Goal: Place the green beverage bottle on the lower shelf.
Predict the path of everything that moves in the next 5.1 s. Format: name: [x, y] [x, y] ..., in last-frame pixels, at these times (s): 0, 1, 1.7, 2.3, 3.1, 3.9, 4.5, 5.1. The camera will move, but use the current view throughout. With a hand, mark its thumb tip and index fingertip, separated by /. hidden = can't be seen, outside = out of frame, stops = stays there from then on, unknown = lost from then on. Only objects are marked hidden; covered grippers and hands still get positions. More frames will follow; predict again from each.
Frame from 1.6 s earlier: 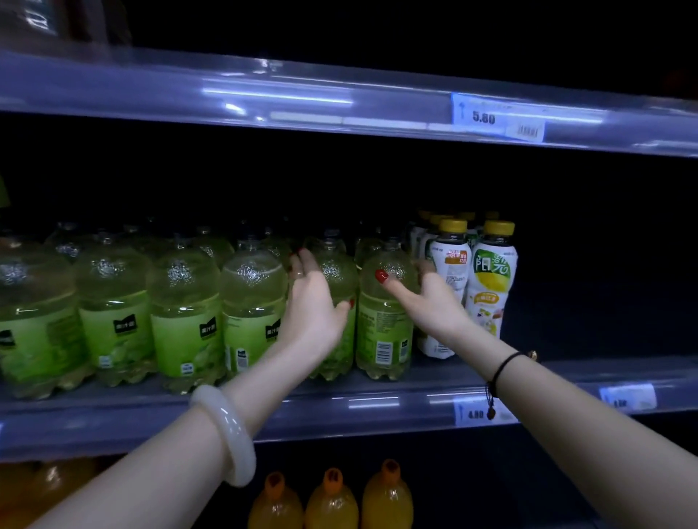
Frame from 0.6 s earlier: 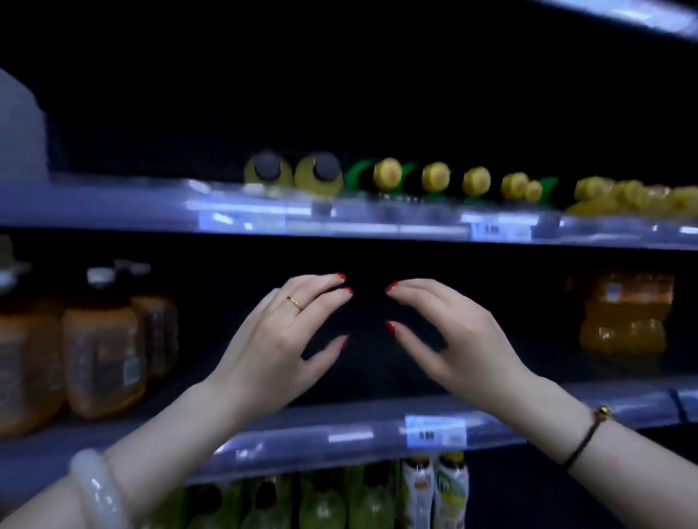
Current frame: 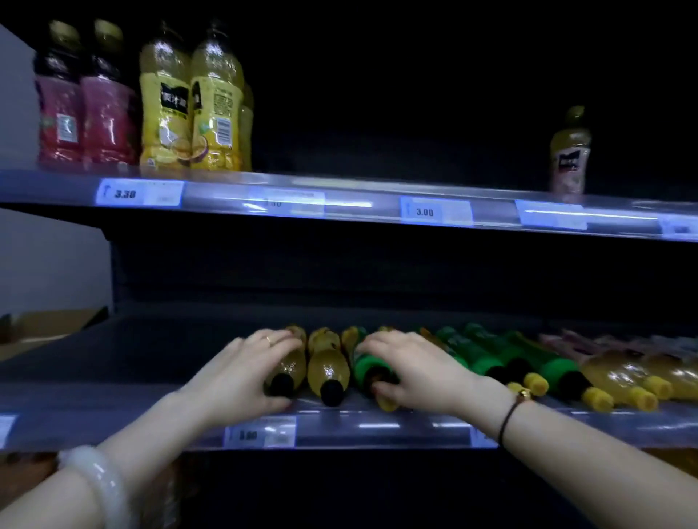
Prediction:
yellow juice bottle with black cap: [287, 364] [278, 335] [249, 173] [282, 74] [288, 112] [286, 123] [286, 123] hidden
yellow juice bottle with black cap: [327, 364] [324, 338] [329, 183] [343, 79] [330, 128] stops
left hand: [295, 398]/[308, 332] [308, 308]/[289, 293] [265, 191]/[258, 132] [299, 52]/[271, 33] [307, 132]/[283, 68] [352, 371]/[393, 341] [393, 353]/[424, 332] [617, 393]/[622, 343]
right hand: [371, 380]/[351, 339] [312, 307]/[332, 298] [316, 193]/[329, 142] [324, 62]/[348, 38] [327, 139]/[347, 125] [452, 378]/[408, 348] [455, 372]/[422, 339] [661, 382]/[614, 349]

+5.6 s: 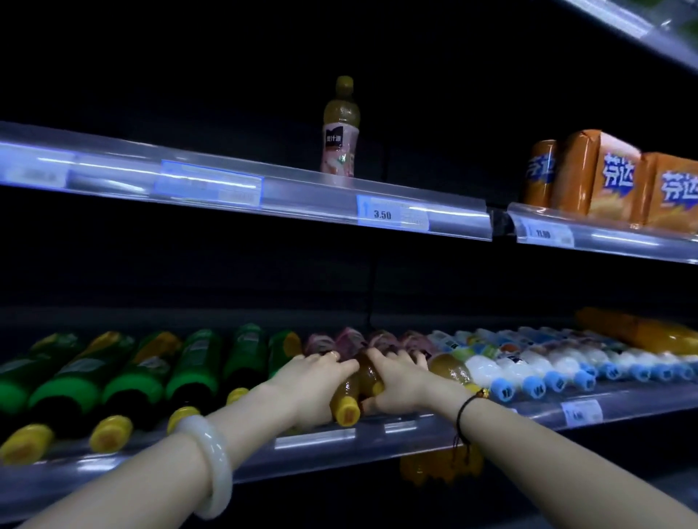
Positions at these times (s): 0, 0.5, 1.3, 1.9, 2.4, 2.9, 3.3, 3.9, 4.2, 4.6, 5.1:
peach juice bottle with pink label: [340, 382] [342, 383] [350, 342] [446, 186] [364, 61] [337, 118] [344, 111] [371, 113] stops
peach juice bottle with pink label: [369, 373] [369, 367] [388, 341] [466, 229] [432, 75] [381, 126] [388, 118] [408, 119] stops
peach juice bottle with pink label: [386, 347] [386, 347] [386, 347] [386, 347] [386, 347] [386, 347] [386, 347] [386, 347] [409, 374] [419, 341] [485, 260]
peach juice bottle with pink label: [442, 368] [442, 368] [442, 368] [442, 368] [442, 368] [442, 368] [442, 368] [442, 368] [452, 373] [468, 345] [539, 266]
left hand: [341, 400]/[362, 365] [345, 401]/[364, 364] [366, 340]/[346, 295] [461, 187]/[443, 147] [391, 36]/[369, 15] [352, 92]/[335, 91] [354, 127]/[334, 81] [407, 358]/[429, 339] [391, 380]/[425, 354] [434, 368]/[426, 328] [532, 224]/[498, 207]
right hand: [360, 405]/[364, 346] [375, 385]/[371, 342] [376, 336]/[389, 298] [461, 219]/[456, 180] [434, 39]/[445, 38] [375, 107]/[381, 113] [398, 140]/[411, 122] [471, 350]/[444, 328] [467, 375]/[425, 351] [464, 363]/[448, 325] [534, 207]/[520, 213]

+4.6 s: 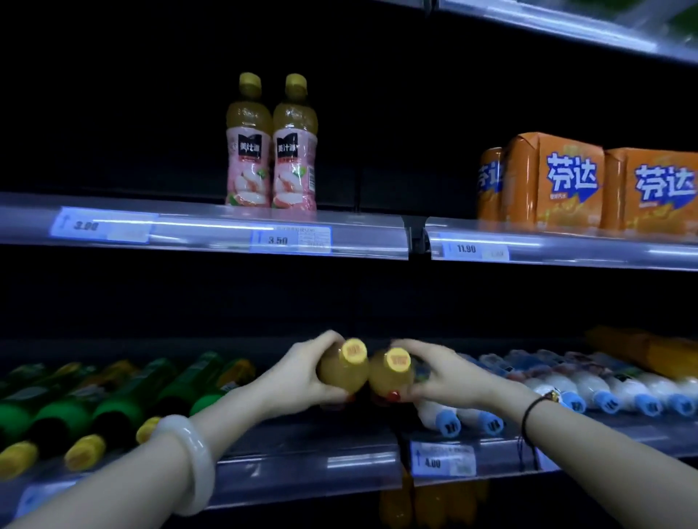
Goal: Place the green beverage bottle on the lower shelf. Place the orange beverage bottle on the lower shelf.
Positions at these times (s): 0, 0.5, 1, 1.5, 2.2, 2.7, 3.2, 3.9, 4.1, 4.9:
peach juice bottle with pink label: [342, 369] [344, 276] [328, 94] [337, 149] [333, 153] [332, 148] [332, 148] hidden hidden hidden
peach juice bottle with pink label: [390, 373] [409, 284] [396, 104] [386, 152] [378, 158] [379, 153] [379, 153] hidden hidden hidden
orange soda bottle with yellow cap: [654, 350] [654, 350] [654, 350] [654, 350] [654, 350] [654, 350] [654, 350] [654, 350] [662, 355] [661, 336]
left hand: [351, 398]/[349, 354] [367, 243]/[360, 226] [362, 33]/[333, 56] [366, 101]/[323, 114] [360, 133]/[309, 112] [404, 199]/[390, 171] [482, 365]/[485, 343] [691, 383]/[685, 338] [691, 379]/[683, 330] outside
right hand: [390, 392]/[381, 351] [408, 222]/[405, 230] [403, 28]/[407, 44] [373, 124]/[390, 113] [371, 173]/[383, 160] [408, 197]/[401, 186] [534, 348]/[508, 347] outside outside outside

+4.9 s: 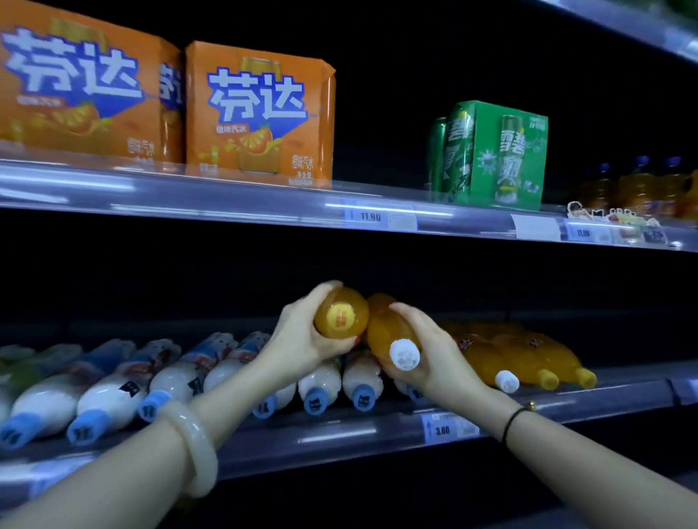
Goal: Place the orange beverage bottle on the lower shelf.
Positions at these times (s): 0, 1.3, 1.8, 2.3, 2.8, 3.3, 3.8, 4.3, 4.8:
orange soda bottle with yellow cap: [341, 314] outside outside outside outside outside stops
orange soda bottle with white cap: [390, 333] outside outside outside outside outside stops
orange soda bottle with yellow cap: hidden [426, 381] [426, 381] [426, 381] [426, 381] [426, 381] [426, 381] [454, 361] [458, 353]
orange soda bottle with white cap: [480, 358] [480, 358] [480, 358] [480, 358] [480, 358] [480, 358] [480, 358] [480, 358] [499, 352]
left hand: [357, 339]/[346, 285] outside outside outside outside outside outside/[366, 465] [447, 387]/[469, 344] [486, 376]/[486, 338]
right hand: [380, 366]/[389, 300] outside outside outside/[60, 511] outside/[43, 525] outside [445, 521]/[411, 488] [529, 383]/[494, 346] [506, 373]/[483, 340]

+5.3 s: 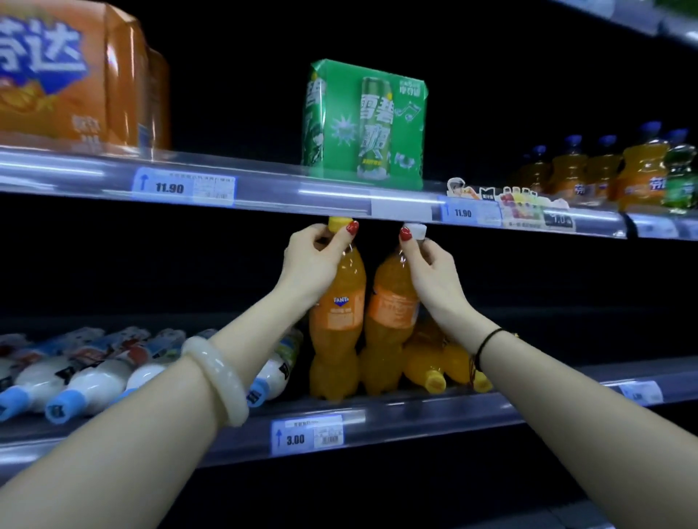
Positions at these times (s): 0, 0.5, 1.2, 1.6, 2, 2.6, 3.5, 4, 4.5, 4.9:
orange soda bottle with yellow cap: [337, 314] [331, 311] [330, 315] [310, 321] [151, 440] outside outside outside outside outside
orange soda bottle with white cap: [392, 314] [385, 312] [396, 311] [379, 327] [237, 477] outside outside outside outside outside
left hand: [354, 225]/[354, 238] [354, 304]/[318, 262] [348, 342]/[331, 290] [326, 365]/[307, 294] outside/[136, 413] outside outside outside outside outside
right hand: [401, 231]/[399, 260] [368, 299]/[388, 285] [375, 317]/[400, 287] [353, 360]/[379, 304] outside/[238, 412] outside outside outside/[7, 516] outside outside

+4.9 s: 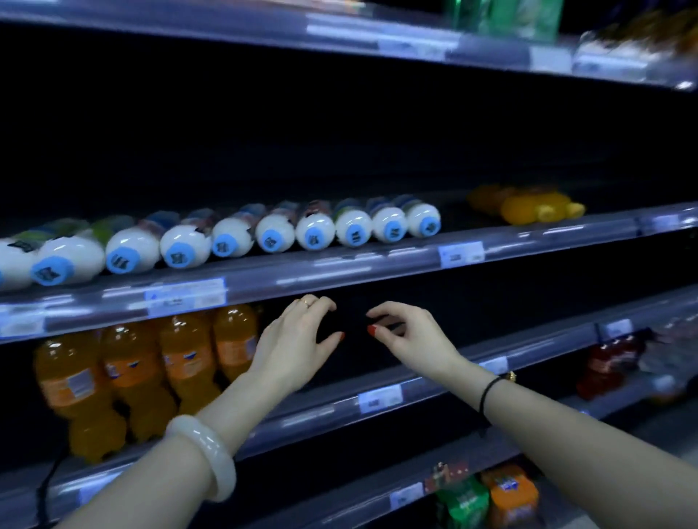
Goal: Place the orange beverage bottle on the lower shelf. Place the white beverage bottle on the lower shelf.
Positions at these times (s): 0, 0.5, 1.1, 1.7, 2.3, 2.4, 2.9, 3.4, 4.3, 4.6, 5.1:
orange soda bottle with yellow cap: [515, 206] [515, 206] [507, 212] [522, 163] [498, 172] [500, 171] [521, 168] [481, 247] [304, 358] [288, 355] [288, 350]
orange soda bottle with yellow cap: [549, 204] [549, 204] [533, 211] [554, 163] [544, 167] [546, 166] [566, 171] [548, 205] [368, 344] [342, 343] [336, 340]
left hand: [343, 330]/[336, 304] [520, 214]/[524, 191] [511, 218]/[537, 186] [571, 141]/[539, 132] [538, 158]/[506, 144] [542, 159]/[511, 143] [566, 179]/[551, 139] [537, 273]/[515, 214] [343, 370]/[303, 335] [318, 357]/[269, 327] [315, 354]/[272, 325]
right hand: [372, 329]/[364, 319] [588, 211]/[565, 201] [566, 211]/[533, 186] [572, 144]/[570, 132] [554, 156]/[552, 143] [557, 158]/[558, 142] [580, 184]/[588, 143] [567, 241]/[562, 190] [364, 378]/[367, 324] [334, 365]/[341, 325] [322, 362]/[335, 324]

